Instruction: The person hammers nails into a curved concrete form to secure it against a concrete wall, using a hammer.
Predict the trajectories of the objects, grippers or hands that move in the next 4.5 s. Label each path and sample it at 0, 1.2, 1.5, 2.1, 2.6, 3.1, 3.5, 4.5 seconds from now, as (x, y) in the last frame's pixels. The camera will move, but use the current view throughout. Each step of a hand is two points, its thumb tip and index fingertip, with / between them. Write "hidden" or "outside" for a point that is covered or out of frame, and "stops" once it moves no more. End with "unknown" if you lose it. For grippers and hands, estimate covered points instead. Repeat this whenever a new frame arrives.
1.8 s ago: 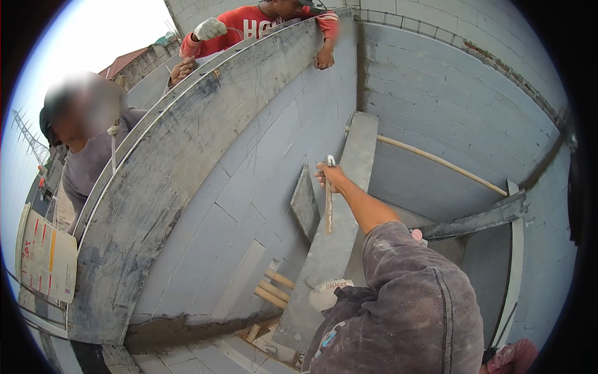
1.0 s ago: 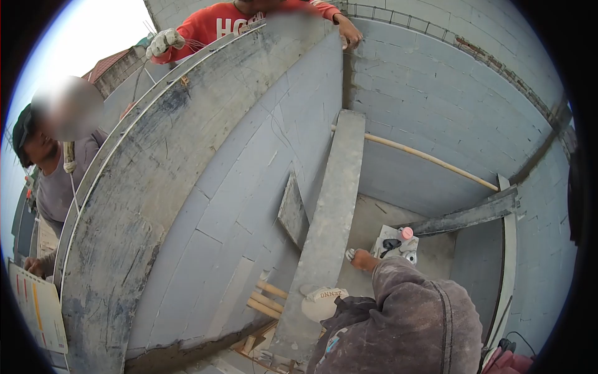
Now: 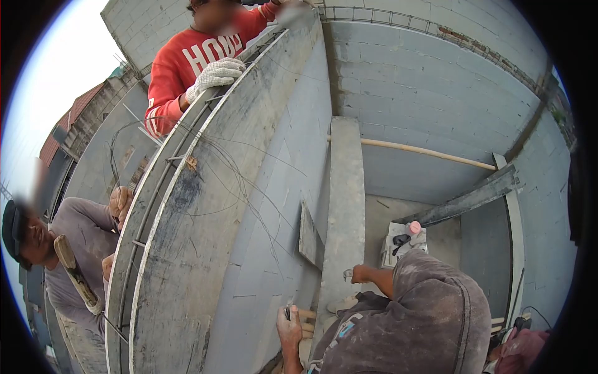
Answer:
claw hammer with wooden handle: (349, 276) (360, 245) (368, 200) (378, 188) (370, 192) (359, 156) (336, 124) (333, 94)
bunch of steel nails: (287, 313) (328, 243) (324, 213) (350, 160) (298, 99) (295, 103) stops
left hand: (294, 307)/(292, 314) (336, 240)/(337, 247) (330, 212)/(329, 219) (359, 160)/(355, 168) (304, 97)/(307, 96) (295, 98)/(298, 97) (294, 97)/(298, 96) (290, 97)/(294, 95)
right hand: (352, 283)/(358, 280) (343, 237)/(344, 239) (356, 194)/(356, 199) (369, 182)/(370, 184) (368, 202)/(367, 204) (355, 167)/(355, 171) (331, 131)/(332, 140) (322, 108)/(325, 112)

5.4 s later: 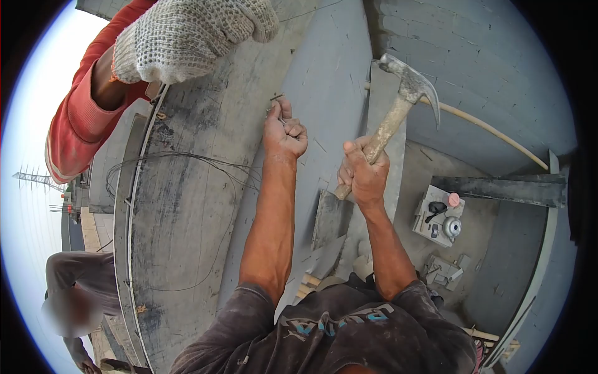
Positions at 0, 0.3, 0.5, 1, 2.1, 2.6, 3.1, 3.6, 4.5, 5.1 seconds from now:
claw hammer with wooden handle: (392, 120) (313, 127) (426, 140) (305, 128) (353, 198) (358, 219) (335, 243) (339, 250) (342, 257) (348, 231)
bunch of steel nails: (281, 120) (276, 138) (275, 139) (276, 139) hidden (325, 231) (309, 256) (313, 270) (288, 271) hidden
left hand: (273, 104)/(280, 103) (265, 123)/(274, 121) (264, 119)/(275, 117) (265, 118)/(274, 117) (293, 142)/(305, 145) (334, 226)/(337, 234) (324, 255)/(326, 256) (328, 269)/(329, 274) (298, 266)/(301, 275) (124, 369)/(134, 344)
right hand: (350, 143)/(353, 156) (317, 155)/(327, 161) (371, 138)/(367, 146) (300, 160)/(308, 166) (341, 220)/(346, 224) (341, 240)/(345, 244) (323, 266)/(327, 268) (328, 274)/(330, 275) (329, 277)/(337, 273) (339, 252)/(344, 245)

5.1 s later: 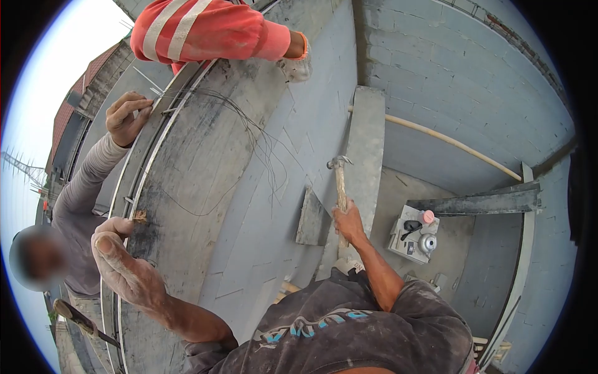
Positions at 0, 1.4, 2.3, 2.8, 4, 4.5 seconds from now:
claw hammer with wooden handle: (341, 190) (317, 111) (331, 119) (300, 241) (221, 331) (212, 348)
left hand: (100, 246)/(127, 228) (127, 196)/(132, 197) (123, 201)/(132, 206) (224, 274)/(237, 283) (215, 344)/(233, 337) (216, 353)/(229, 351)
right hand: (334, 208)/(338, 204) (307, 122)/(309, 125) (310, 140)/(314, 144) (275, 260)/(276, 248) (219, 340)/(223, 338) (212, 357)/(217, 353)

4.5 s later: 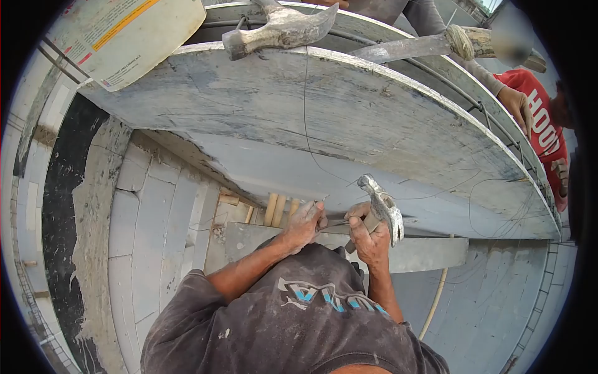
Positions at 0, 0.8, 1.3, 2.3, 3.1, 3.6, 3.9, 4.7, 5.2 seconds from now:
claw hammer with wooden handle: (373, 219) (349, 235) (381, 250) (372, 232) (328, 254) (324, 245) (318, 227) (327, 257) (317, 271)
bunch of steel nails: hidden (254, 184) (343, 154) (289, 183) (277, 172) stops
single steel nail: hidden (239, 164) (322, 107) (293, 170) (293, 164) (296, 163) (296, 162) (295, 156) (296, 156)
left hand: (323, 203)/(323, 217) (241, 173)/(259, 176) (336, 111)/(350, 144) (285, 159)/(295, 162) (281, 150)/(289, 151) (281, 147)/(289, 149) (280, 148)/(288, 150) (282, 146)/(291, 145) (282, 146)/(291, 145)
right hand: (352, 217)/(352, 219) (327, 242)/(333, 235) (356, 266)/(362, 251) (351, 245)/(353, 246) (311, 237)/(324, 239) (299, 237)/(310, 244) (301, 233)/(308, 236) (297, 243)/(305, 248) (293, 229)/(295, 232)

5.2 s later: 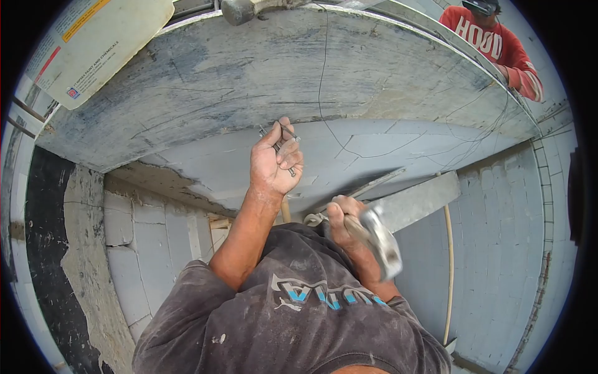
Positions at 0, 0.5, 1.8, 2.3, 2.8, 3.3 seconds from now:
claw hammer with wooden handle: (363, 232) (335, 186) (353, 206) (317, 179) (355, 231) (315, 173)
bunch of steel nails: (278, 151) (275, 149) (223, 140) stops
left hand: (275, 125)/(285, 120) (275, 127)/(285, 122) (240, 127)/(237, 145) (239, 126)/(235, 144) (238, 124)/(234, 143) (236, 120)/(233, 138)
right hand: (321, 200)/(322, 205) (320, 203)/(325, 208) (320, 207)/(325, 209) (304, 190)/(309, 193) (321, 198)/(322, 202) (304, 189)/(308, 189)

